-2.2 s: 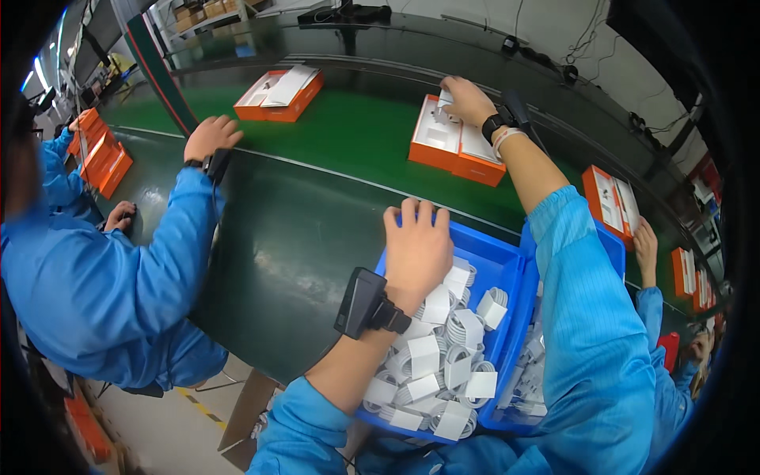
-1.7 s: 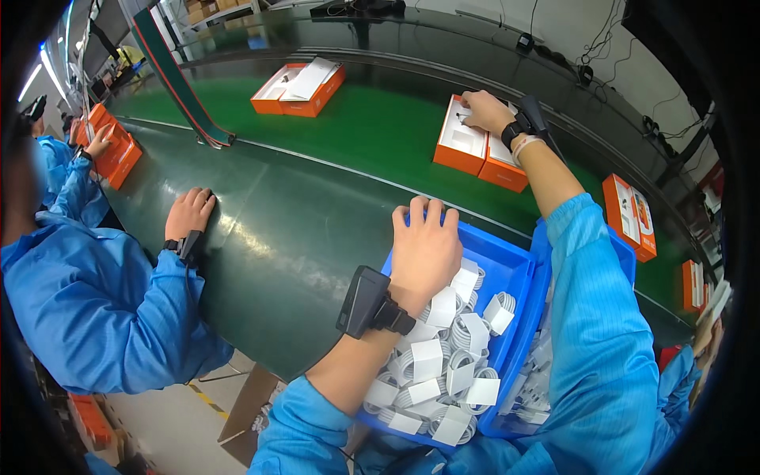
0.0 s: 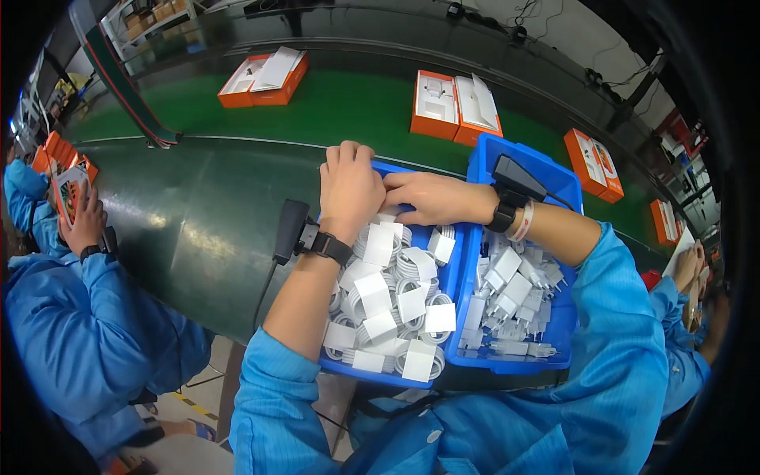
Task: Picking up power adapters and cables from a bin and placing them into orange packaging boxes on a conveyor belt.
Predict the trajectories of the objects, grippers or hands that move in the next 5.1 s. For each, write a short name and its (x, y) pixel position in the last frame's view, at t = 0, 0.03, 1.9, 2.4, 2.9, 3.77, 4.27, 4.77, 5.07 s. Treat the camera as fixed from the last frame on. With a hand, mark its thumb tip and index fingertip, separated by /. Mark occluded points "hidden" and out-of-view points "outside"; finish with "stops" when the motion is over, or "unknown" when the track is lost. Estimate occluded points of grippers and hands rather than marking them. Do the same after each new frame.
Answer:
left hand: (370, 172)/(370, 155) (370, 173)/(369, 155) (412, 144)/(412, 139) (401, 146)/(393, 132) (371, 156)/(369, 144) (380, 450)/(383, 441) (276, 302)/(289, 304) (323, 47)/(327, 55) (367, 360)/(367, 347)
right hand: (403, 221)/(384, 211) (402, 221)/(383, 212) (552, 110)/(552, 105) unknown

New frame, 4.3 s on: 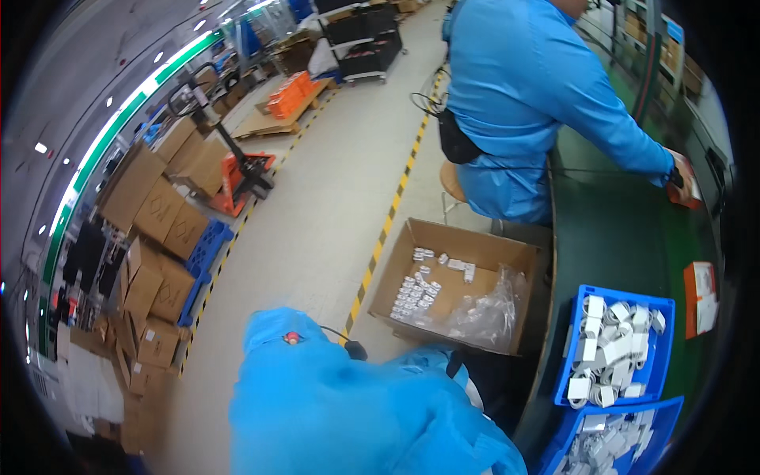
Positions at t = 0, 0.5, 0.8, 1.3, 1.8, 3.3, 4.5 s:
orange box with white insert: (699, 283) (699, 283) (699, 283) (699, 283) (699, 283) (699, 283) (674, 393)
left hand: (568, 275)/(564, 285) (714, 247)/(710, 252) (579, 353)/(579, 352) (377, 341)/(380, 339) (607, 302)/(605, 310) (675, 353)/(673, 356) (648, 364)/(655, 360)

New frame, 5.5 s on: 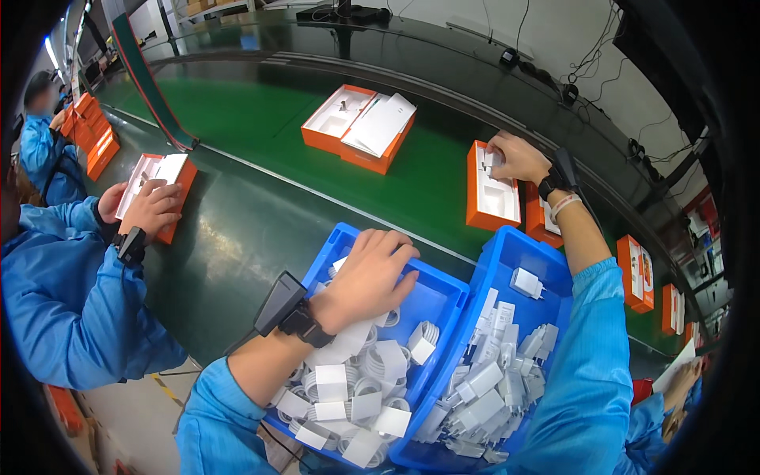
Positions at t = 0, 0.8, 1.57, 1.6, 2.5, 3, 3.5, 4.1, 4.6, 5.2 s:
white power adapter: (495, 159) hidden hidden hidden hidden (565, 208) (565, 208) hidden hidden hidden
orange box with white insert: (493, 186) (503, 197) (517, 193) (518, 194) (624, 277) stops
coiled white cable: hidden hidden hidden hidden hidden hidden (405, 323) (502, 226) (565, 227) (575, 238)
left hand: (412, 275)/(414, 257) (410, 275)/(414, 256) (409, 277)/(413, 256) (408, 277)/(413, 256) (401, 268)/(409, 250) (395, 266)/(403, 248) (394, 264)/(401, 248) (390, 263)/(396, 246) (392, 267)/(399, 252) (393, 267)/(400, 252)
right hand: (498, 173)/(493, 152) (514, 182)/(508, 165) (527, 179)/(522, 158) (527, 180)/(523, 159) (516, 203)/(510, 194) (413, 330)/(412, 318) (409, 307)/(407, 295) (499, 242)/(507, 216) (565, 237)/(568, 220) (566, 235)/(569, 228)

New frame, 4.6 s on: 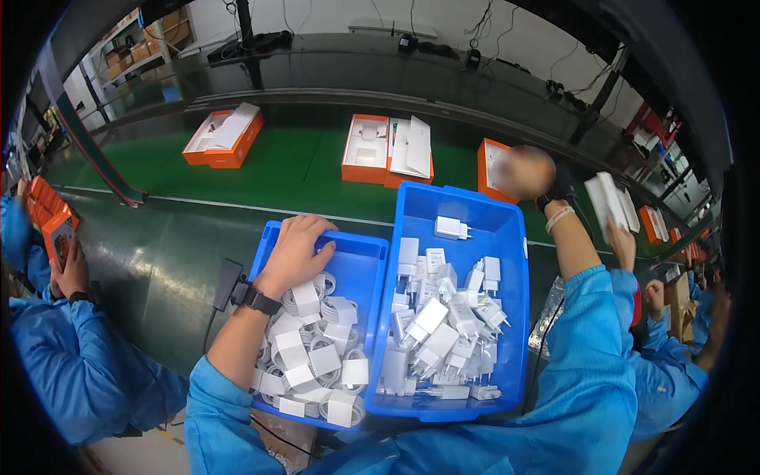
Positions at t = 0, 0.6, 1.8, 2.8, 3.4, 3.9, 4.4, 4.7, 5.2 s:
coiled white cable: (499, 177) (514, 184) (552, 197) hidden hidden hidden hidden hidden hidden
white power adapter: (475, 281) (475, 281) (476, 287) (441, 130) (449, 139) (488, 152) stops
coiled white cable: hidden hidden hidden hidden hidden hidden hidden (321, 247) (505, 173)
left hand: (330, 246)/(333, 233) (330, 246)/(334, 232) (330, 244)/(333, 229) (331, 251)/(335, 235) (329, 251)/(333, 235) (313, 227)/(323, 219) (300, 212)/(309, 209) (282, 204)/(292, 201) (295, 209)/(302, 207)
right hand: (502, 186)/(501, 170) (504, 185)/(507, 178) (483, 279)/(469, 271) (445, 126)/(442, 116) (451, 142)/(449, 130) (364, 192)/(352, 189) (328, 287)/(316, 278) (343, 253)/(324, 236) (505, 180)/(506, 166)

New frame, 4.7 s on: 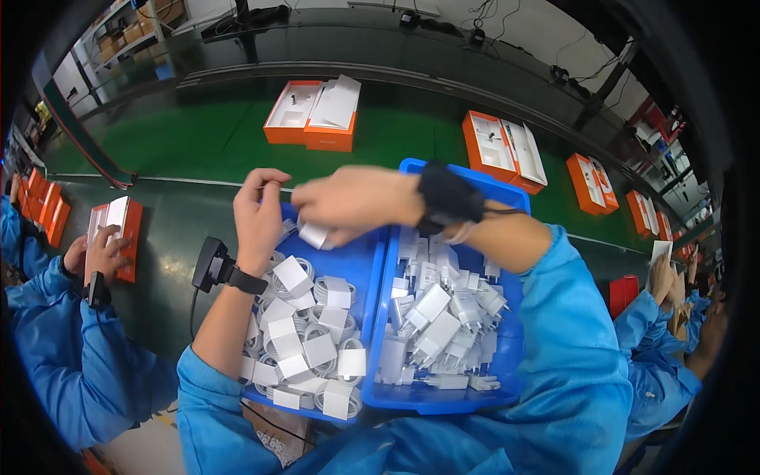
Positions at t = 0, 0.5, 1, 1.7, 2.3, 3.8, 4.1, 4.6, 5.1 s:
coiled white cable: (315, 233) (511, 156) (514, 161) (538, 177) (538, 177) hidden hidden hidden hidden
white power adapter: (492, 258) (492, 258) (492, 258) (490, 254) (476, 240) (402, 101) (406, 105) (415, 114) (415, 114)
left hand: (274, 182)/(284, 179) (287, 188)/(295, 185) (294, 191)/(302, 190) (296, 191)/(304, 188) (304, 194)/(311, 192) (308, 203)/(317, 200) (312, 199)/(321, 196) (304, 192)/(312, 189) (294, 186)/(302, 182)
right hand: (339, 235)/(318, 217) (509, 163)/(511, 148) (518, 170)/(517, 164) (500, 264)/(498, 243) (480, 234)/(474, 217) (400, 105)/(392, 97) (415, 105)/(406, 102) (323, 253)/(324, 240) (320, 259)/(310, 245)

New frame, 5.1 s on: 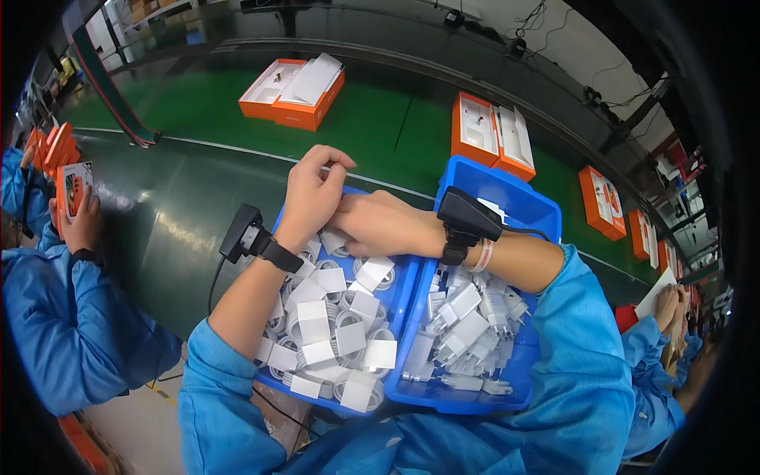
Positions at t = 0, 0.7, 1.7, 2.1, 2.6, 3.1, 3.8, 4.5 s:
coiled white cable: (336, 240) (496, 142) (512, 155) (526, 160) (526, 160) (526, 160) hidden hidden
white power adapter: (486, 212) (486, 212) (486, 212) (486, 212) (492, 226) (494, 239) (460, 110) (400, 86)
left hand: (337, 165)/(346, 163) (330, 162)/(340, 163) (334, 168)/(343, 168) (334, 168)/(343, 169) (339, 172)/(346, 171) (340, 170)/(349, 171) (350, 174)/(357, 173) (353, 178)/(361, 179)
right hand: (353, 243)/(344, 228) (503, 148)/(497, 132) (514, 162)/(510, 151) (502, 190)/(491, 180) (500, 233)/(488, 218) (505, 242)/(496, 222) (474, 120)/(468, 92) (407, 92)/(411, 80)

